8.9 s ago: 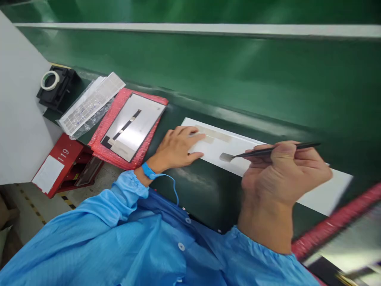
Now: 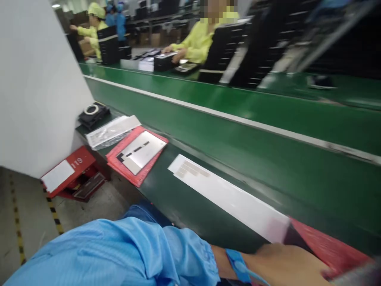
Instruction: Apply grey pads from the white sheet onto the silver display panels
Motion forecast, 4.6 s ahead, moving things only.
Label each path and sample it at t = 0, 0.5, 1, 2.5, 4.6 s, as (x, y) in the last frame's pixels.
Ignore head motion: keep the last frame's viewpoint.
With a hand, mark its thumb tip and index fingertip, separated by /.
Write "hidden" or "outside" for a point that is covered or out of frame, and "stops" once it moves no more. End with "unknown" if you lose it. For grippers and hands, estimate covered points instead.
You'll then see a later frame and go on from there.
black tweezers: hidden hidden (240, 190) (212, 173) outside
silver display panel on red bubble wrap: (330, 253) (149, 144) (142, 148) stops
small grey pad: hidden hidden hidden (191, 184) outside
left hand: outside/(304, 282) (144, 135)/(142, 136) (181, 173)/(184, 168) (189, 185)/(194, 177) (267, 271)/(267, 255)

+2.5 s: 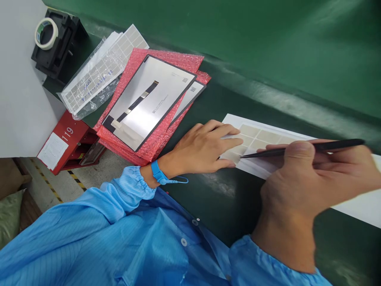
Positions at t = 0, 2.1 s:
black tweezers: (301, 149) outside
small grey pad: (231, 156) (378, 273)
left hand: (228, 160)/(239, 144) (340, 277)/(344, 252)
right hand: (294, 149)/(299, 150) outside

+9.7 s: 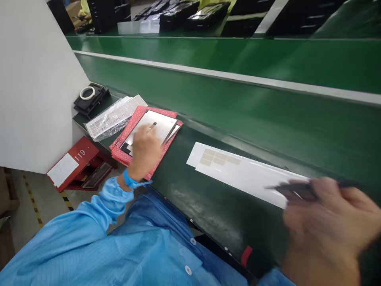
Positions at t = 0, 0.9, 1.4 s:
black tweezers: (310, 186) (245, 158) (248, 157)
left hand: (160, 139)/(161, 132) (212, 170)/(215, 158) (212, 171)/(216, 158)
right hand: (306, 180)/(319, 193) (242, 156)/(244, 157) (245, 156)/(250, 158)

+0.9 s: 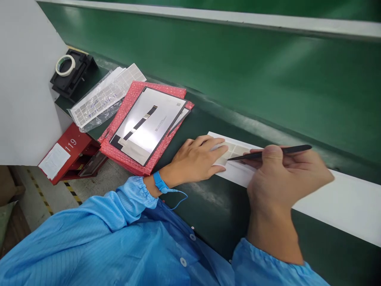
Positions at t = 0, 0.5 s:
right hand: (267, 152)/(267, 152) (272, 153)/(276, 153)

